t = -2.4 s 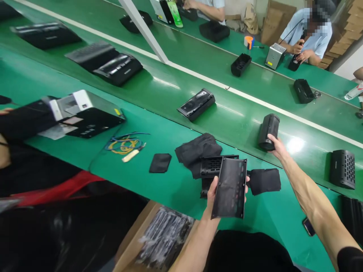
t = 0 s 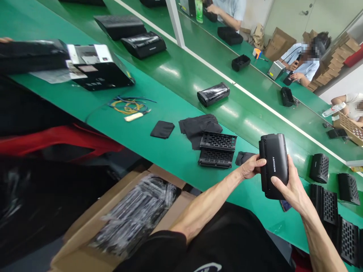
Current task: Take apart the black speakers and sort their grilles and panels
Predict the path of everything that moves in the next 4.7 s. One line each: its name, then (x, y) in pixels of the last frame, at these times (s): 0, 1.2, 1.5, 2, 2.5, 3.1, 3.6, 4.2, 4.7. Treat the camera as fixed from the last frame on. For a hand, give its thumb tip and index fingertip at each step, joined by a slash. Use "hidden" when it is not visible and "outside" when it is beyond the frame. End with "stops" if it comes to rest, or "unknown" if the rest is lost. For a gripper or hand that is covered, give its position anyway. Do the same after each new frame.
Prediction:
black speaker body: (275, 165) (273, 160) (274, 174) (283, 181) (255, 190) (253, 204) (249, 209) (245, 212) (246, 212)
black perforated grille panel: (262, 166) hidden hidden (282, 197) (268, 205) (249, 215) (245, 220) (248, 208) (249, 208)
left hand: (265, 162)/(272, 160) (270, 158)/(268, 149) (266, 164)/(273, 140) (266, 170)/(270, 161) (266, 195)/(265, 168) (255, 194)/(253, 177) (252, 194)/(248, 181) (251, 185)/(245, 184) (250, 185)/(246, 180)
right hand: (273, 176)/(289, 155) (277, 181)/(299, 172) (288, 195)/(300, 180) (282, 192)/(303, 174) (272, 208)/(274, 181) (279, 219)/(280, 204) (278, 217)/(277, 206) (272, 205)/(268, 206) (273, 204)/(268, 203)

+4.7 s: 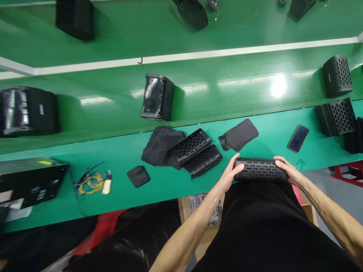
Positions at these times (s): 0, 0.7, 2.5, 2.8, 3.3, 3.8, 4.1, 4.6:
black speaker body: (261, 172) (260, 162) (281, 87) stops
black perforated grille panel: (261, 169) (260, 168) (285, 85) stops
black perforated grille panel: (202, 161) (202, 161) (202, 161) (203, 163) (235, 163) (257, 158) (259, 163) (257, 167)
black mesh cloth sheet: (241, 134) (241, 134) (241, 134) (241, 135) (266, 133) (254, 162) (259, 166) (257, 170)
left hand: (242, 164)/(241, 156) (244, 168)/(242, 150) (192, 168)/(186, 175) (187, 167)/(184, 174) (220, 168)/(218, 173) (243, 160)/(237, 165) (240, 165)/(236, 168) (240, 164)/(237, 160)
right hand: (275, 162)/(273, 158) (278, 166)/(277, 156) (270, 117)/(275, 121) (252, 128)/(254, 131) (275, 131)/(280, 136) (258, 163)/(261, 164) (273, 155)/(273, 157) (274, 163)/(272, 162)

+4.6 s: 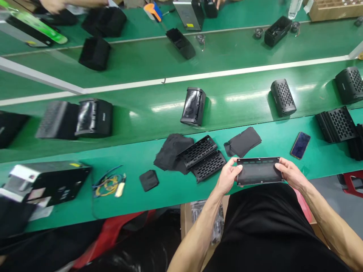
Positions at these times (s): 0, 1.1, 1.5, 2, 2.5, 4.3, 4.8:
black speaker body: (193, 107) (193, 107) (193, 107) (193, 107) (193, 107) (200, 103) (234, 121)
black perforated grille panel: (259, 171) (256, 171) (254, 171) (251, 169) (250, 166) (203, 161) (217, 157)
black mesh cloth sheet: (259, 173) (256, 173) (253, 173) (250, 170) (249, 167) (189, 163) (205, 160)
left hand: (243, 165)/(241, 163) (239, 169)/(240, 164) (235, 168)/(238, 163) (233, 166)/(235, 162) (232, 166)/(234, 159) (178, 158)/(207, 149) (195, 151)/(227, 142)
right hand: (275, 165)/(274, 166) (273, 163)/(273, 166) (270, 162)/(270, 165) (266, 162)/(267, 163) (265, 161)/(266, 160) (205, 102)/(211, 106) unknown

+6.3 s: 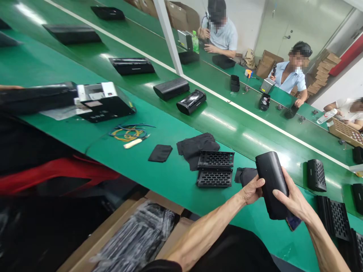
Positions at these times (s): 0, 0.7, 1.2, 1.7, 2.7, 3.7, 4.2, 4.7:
black speaker body: (272, 184) (291, 189) (304, 186) (287, 195) (287, 171) (307, 161) stops
black perforated grille panel: (259, 181) (283, 191) (304, 199) (291, 201) (290, 170) (310, 161) stops
black perforated grille panel: (214, 178) (214, 178) (214, 178) (214, 178) (214, 178) (212, 182) (237, 199) (250, 199)
black mesh cloth sheet: (247, 176) (247, 176) (247, 176) (247, 176) (247, 176) (266, 171) (293, 172) (263, 195)
left hand: (263, 181)/(270, 172) (261, 184)/(267, 162) (265, 192)/(270, 181) (255, 204)/(253, 181) (227, 177)/(221, 181) (201, 176)/(191, 180) (235, 189)/(232, 188) (239, 187)/(238, 185)
right hand: (275, 189)/(281, 167) (286, 213)/(293, 197) (278, 206)/(294, 183) (279, 225)/(287, 196) (289, 186)/(287, 187) (267, 180)/(266, 182) (274, 184)/(274, 178) (269, 195)/(270, 200)

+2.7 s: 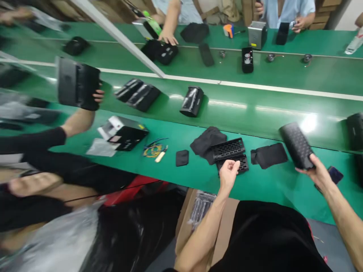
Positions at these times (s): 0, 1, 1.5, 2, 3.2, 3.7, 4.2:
black speaker body: (297, 146) (323, 130) stops
black perforated grille panel: (300, 144) (327, 127) stops
black perforated grille panel: (237, 165) (227, 168) (256, 176) (268, 174) (268, 181) stops
black mesh cloth sheet: (271, 155) (271, 152) (289, 161) (268, 182) (270, 185) (270, 184) (267, 183)
left hand: (238, 162)/(235, 166) (212, 169)/(207, 173) (249, 171)/(247, 169) (253, 168)/(253, 164) (256, 173)/(255, 168) (255, 175)/(255, 167) (250, 175)/(253, 167)
right hand: (308, 155)/(307, 154) (283, 151)/(283, 154) (283, 164)/(284, 156) (284, 170)/(287, 174) (285, 177)/(288, 181) stops

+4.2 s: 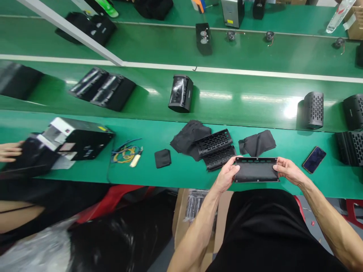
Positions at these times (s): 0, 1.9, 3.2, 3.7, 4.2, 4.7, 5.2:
black speaker body: (181, 94) hidden (253, 157) (259, 154) (256, 166) (258, 168) (261, 186)
black perforated grille panel: (256, 170) (162, 203) (248, 156) (255, 164) (264, 174) (264, 184) (265, 191)
black mesh cloth sheet: (256, 172) (162, 204) hidden hidden hidden hidden hidden
left hand: (239, 166)/(242, 157) (137, 219)/(181, 188) (250, 158)/(260, 145) (241, 150)/(240, 125) (239, 160)/(238, 131) (249, 176)/(247, 140) (241, 180)/(243, 158)

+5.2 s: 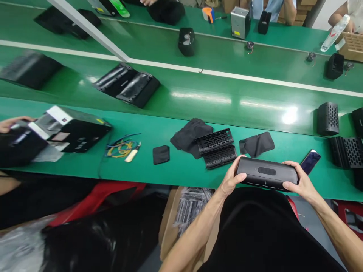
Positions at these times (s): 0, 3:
left hand: (243, 174)/(244, 156) (193, 238)/(197, 236)
right hand: (282, 183)/(284, 164) (197, 217)/(196, 214)

